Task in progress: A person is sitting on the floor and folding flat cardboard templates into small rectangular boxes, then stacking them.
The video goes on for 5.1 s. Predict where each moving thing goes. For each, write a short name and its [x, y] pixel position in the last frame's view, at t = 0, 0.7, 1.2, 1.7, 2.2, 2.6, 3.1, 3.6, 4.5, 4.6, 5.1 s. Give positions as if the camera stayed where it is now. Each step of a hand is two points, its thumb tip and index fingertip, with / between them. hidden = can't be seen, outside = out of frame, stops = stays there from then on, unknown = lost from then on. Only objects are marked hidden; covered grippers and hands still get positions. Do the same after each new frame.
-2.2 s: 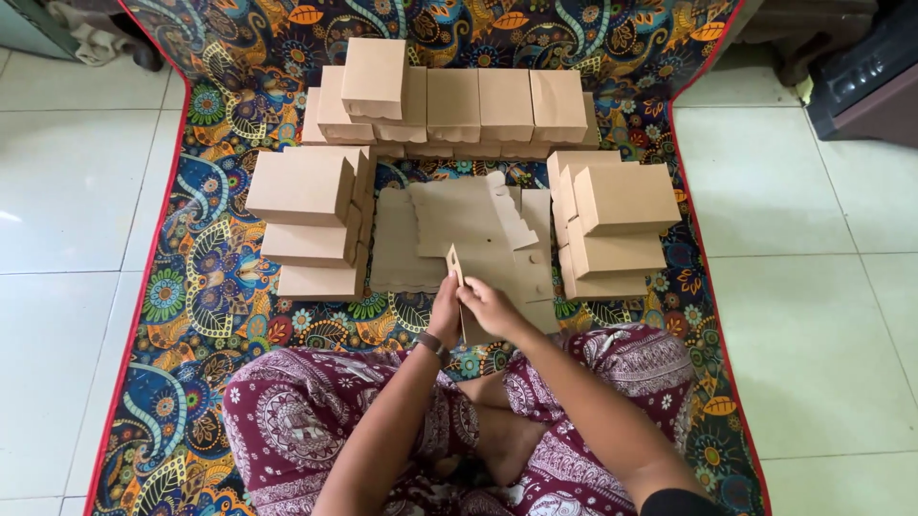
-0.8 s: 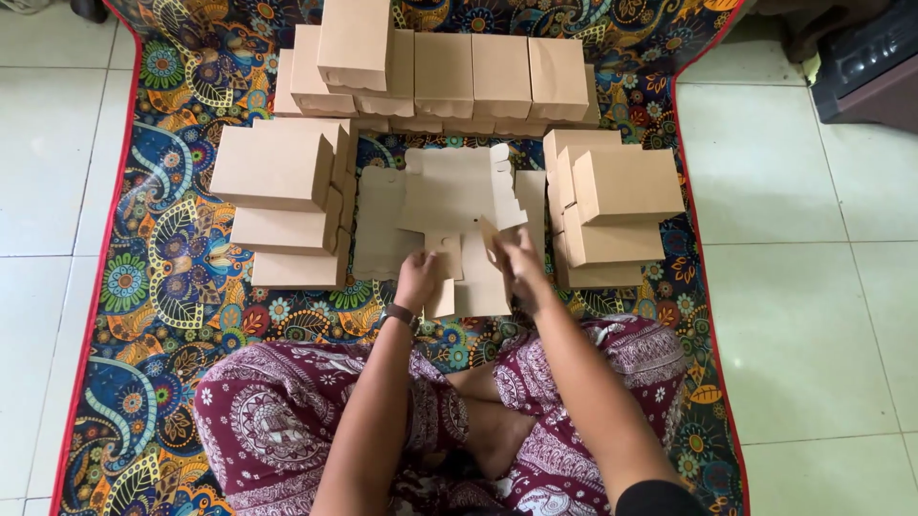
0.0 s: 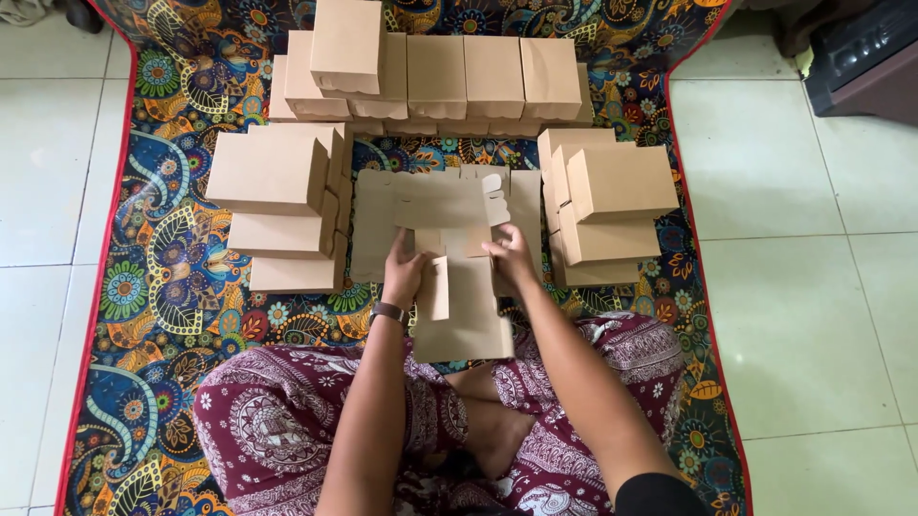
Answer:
brown cardboard box template: [456, 261] [455, 266] [455, 271] [453, 271] [459, 255] [447, 245] [451, 234] [444, 219] stops
left hand: [424, 255]/[401, 230] [428, 244]/[403, 219] [426, 257]/[389, 207] [421, 261]/[413, 207] [436, 277]/[415, 255] [390, 261]/[381, 248] [411, 277]/[403, 263] [413, 269]/[403, 260] [400, 278]/[393, 282] [398, 267]/[387, 269] [414, 277]/[416, 248]
right hand: [475, 241]/[498, 224] [477, 234]/[485, 222] [476, 237]/[507, 196] [479, 242]/[482, 202] [471, 278]/[469, 267] [471, 339]/[447, 287] [461, 287]/[478, 285] [478, 277]/[487, 282] [485, 279]/[490, 283] [486, 276]/[493, 267] [478, 263]/[473, 242]

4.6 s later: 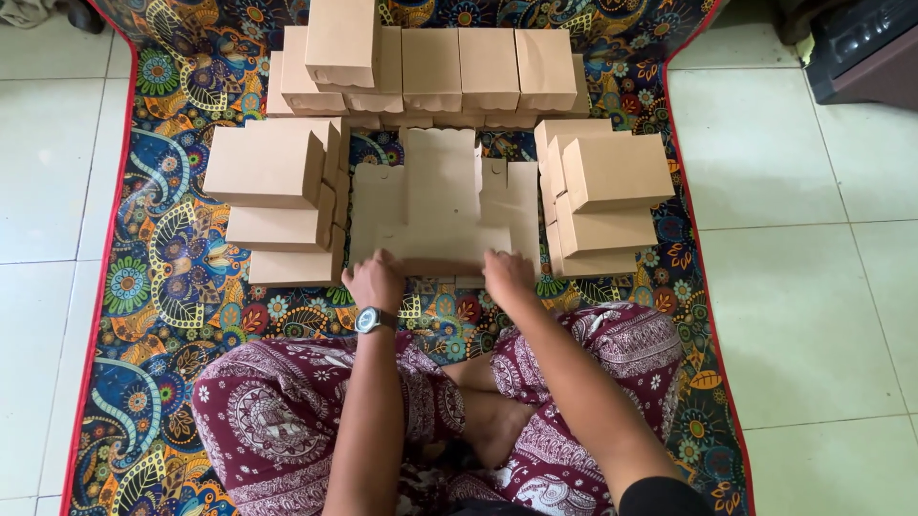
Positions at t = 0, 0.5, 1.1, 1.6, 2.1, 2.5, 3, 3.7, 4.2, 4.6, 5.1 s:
brown cardboard box template: [442, 212] [439, 215] [453, 218] [451, 205] [444, 231] [458, 253] [461, 255] [442, 263] [443, 268] [448, 257] [439, 251]
left hand: [400, 261]/[389, 263] [415, 270]/[417, 242] [432, 288]/[429, 252] [423, 243]/[390, 209] [433, 241]/[422, 219] [446, 255]/[437, 228] [450, 267]/[444, 229] [392, 243]/[429, 239] [392, 239]/[426, 238] [393, 236]/[423, 238] [432, 264]/[428, 236]
right hand: [486, 269]/[493, 261] [479, 256]/[474, 236] [470, 262]/[466, 239] [465, 241]/[469, 249] [437, 254]/[446, 237] [454, 254]/[454, 236] [460, 259]/[453, 228] [409, 319]/[403, 244] [414, 272]/[427, 233] [398, 292]/[400, 267] [454, 233]/[463, 228]

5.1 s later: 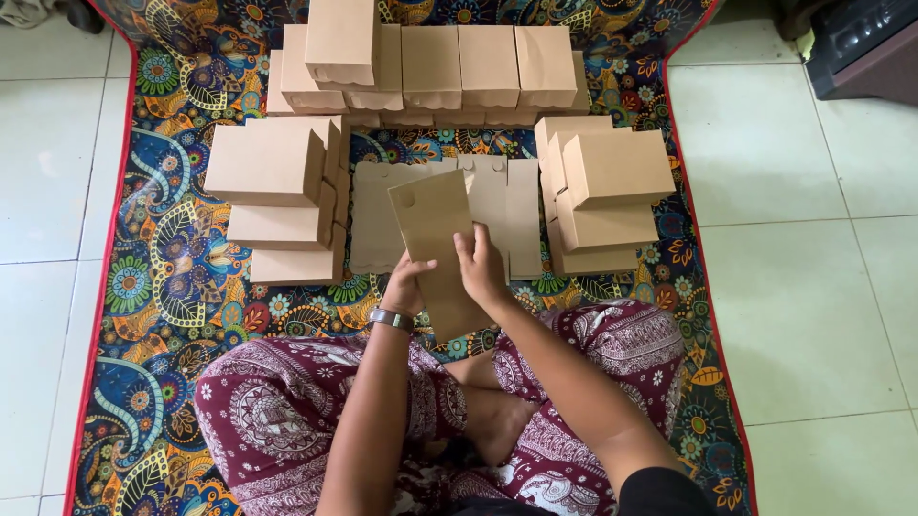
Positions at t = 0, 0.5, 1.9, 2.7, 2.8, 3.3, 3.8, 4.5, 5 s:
brown cardboard box template: [440, 252] [458, 258] [428, 240] [438, 236] [437, 235] [430, 230] [426, 231] [444, 234] [473, 260]
left hand: [433, 266]/[430, 238] [435, 276]/[435, 250] [406, 261]/[398, 236] [430, 250]/[418, 231] [428, 246]/[410, 228] [413, 258]/[411, 237] [425, 245]/[420, 238] [430, 246]/[422, 238] [456, 266]/[451, 255]
right hand: [456, 235]/[464, 230] [446, 245]/[463, 206] [476, 252]/[477, 226] [490, 235]/[486, 225] [482, 235]/[481, 217] [489, 227]/[480, 206] [444, 243]/[437, 221] [482, 233]/[498, 215] [492, 213]/[519, 223]

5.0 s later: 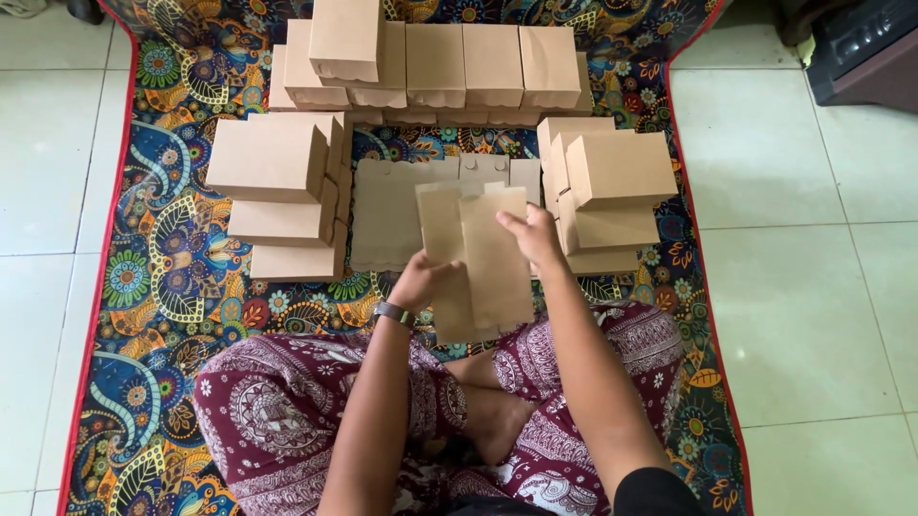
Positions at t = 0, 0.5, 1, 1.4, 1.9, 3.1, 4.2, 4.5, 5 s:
brown cardboard box template: [475, 261] [441, 229] [450, 235] [448, 210] [459, 214] [474, 208] [476, 214] [476, 211] [439, 197]
left hand: [457, 267]/[452, 255] [424, 236]/[421, 236] [449, 271]/[442, 251] [440, 254]/[434, 243] [405, 254]/[404, 253] [438, 263]/[428, 249] [452, 267]/[440, 259] [438, 269]/[428, 251] [428, 242]/[409, 225]
right hand: [494, 213]/[521, 224] [494, 230]/[495, 229] [472, 240]/[472, 235] [459, 256]/[458, 230] [445, 285]/[449, 278] [447, 263]/[448, 261] [464, 275]/[450, 264] [458, 259]/[460, 250] [495, 245]/[497, 246]

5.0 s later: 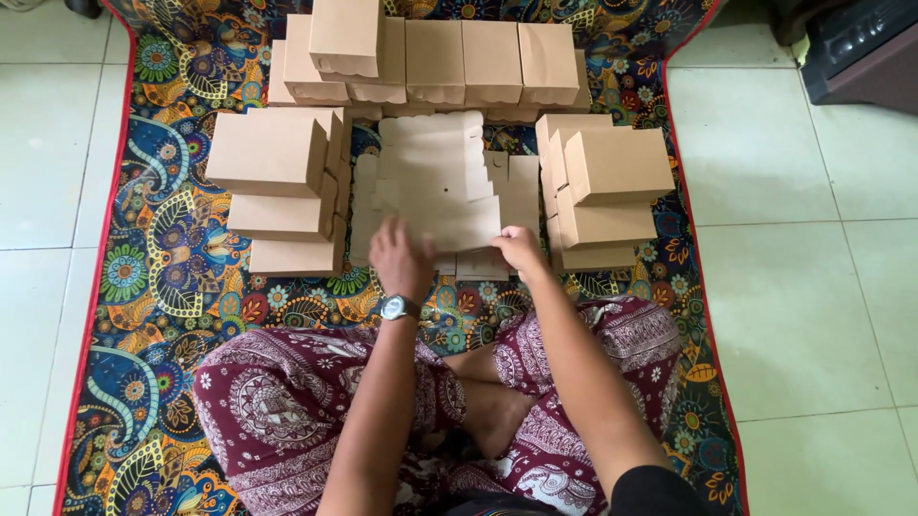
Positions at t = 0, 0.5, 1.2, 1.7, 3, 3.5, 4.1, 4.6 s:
brown cardboard box template: [438, 191] [429, 193] [430, 192] [431, 196] [477, 225] stops
left hand: [426, 235]/[407, 218] [439, 244]/[438, 242] [454, 253]/[458, 237] [452, 257]/[461, 242] [471, 267]/[461, 238] [437, 237]/[438, 244] [444, 248]/[439, 248] [450, 244]/[437, 250]
right hand: [493, 239]/[495, 240] [471, 242]/[475, 249] [460, 243]/[459, 249] [459, 249]/[467, 242] [486, 216]/[485, 212] [453, 248]/[452, 240] [453, 254]/[450, 251] [453, 250]/[448, 243]

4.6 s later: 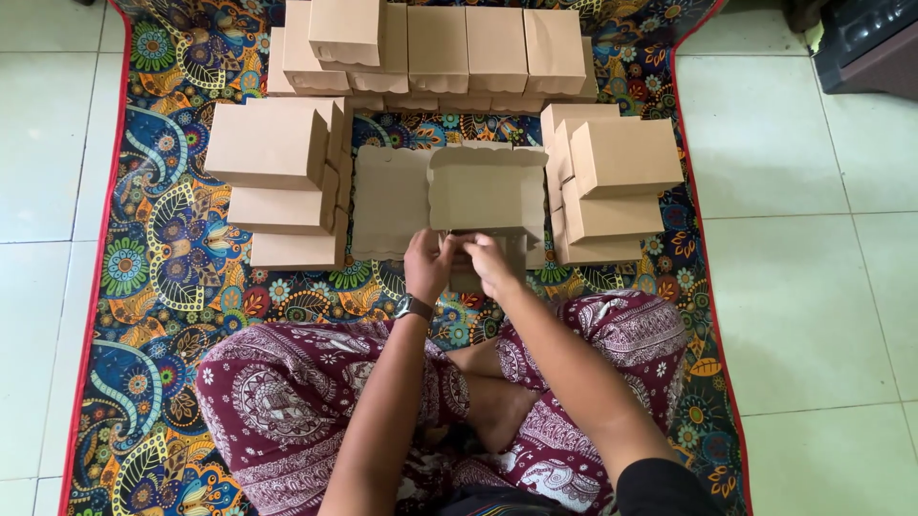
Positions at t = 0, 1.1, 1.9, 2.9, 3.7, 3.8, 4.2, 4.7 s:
brown cardboard box template: [485, 215] [419, 228] [417, 220] [423, 221] [446, 227] [451, 228] [472, 231] [475, 234]
left hand: [452, 237]/[439, 244] [442, 225]/[443, 245] [463, 244]/[462, 231] [462, 249]/[465, 236] [395, 216]/[393, 203] [402, 219]/[399, 203] [445, 229]/[447, 221] [448, 229]/[448, 225]
right hand: [455, 244]/[450, 236] [439, 251]/[482, 205] [471, 237]/[473, 247] [468, 232]/[471, 235] [477, 228]/[509, 212] [482, 224]/[525, 203] [465, 223]/[465, 228] [457, 232]/[459, 233]

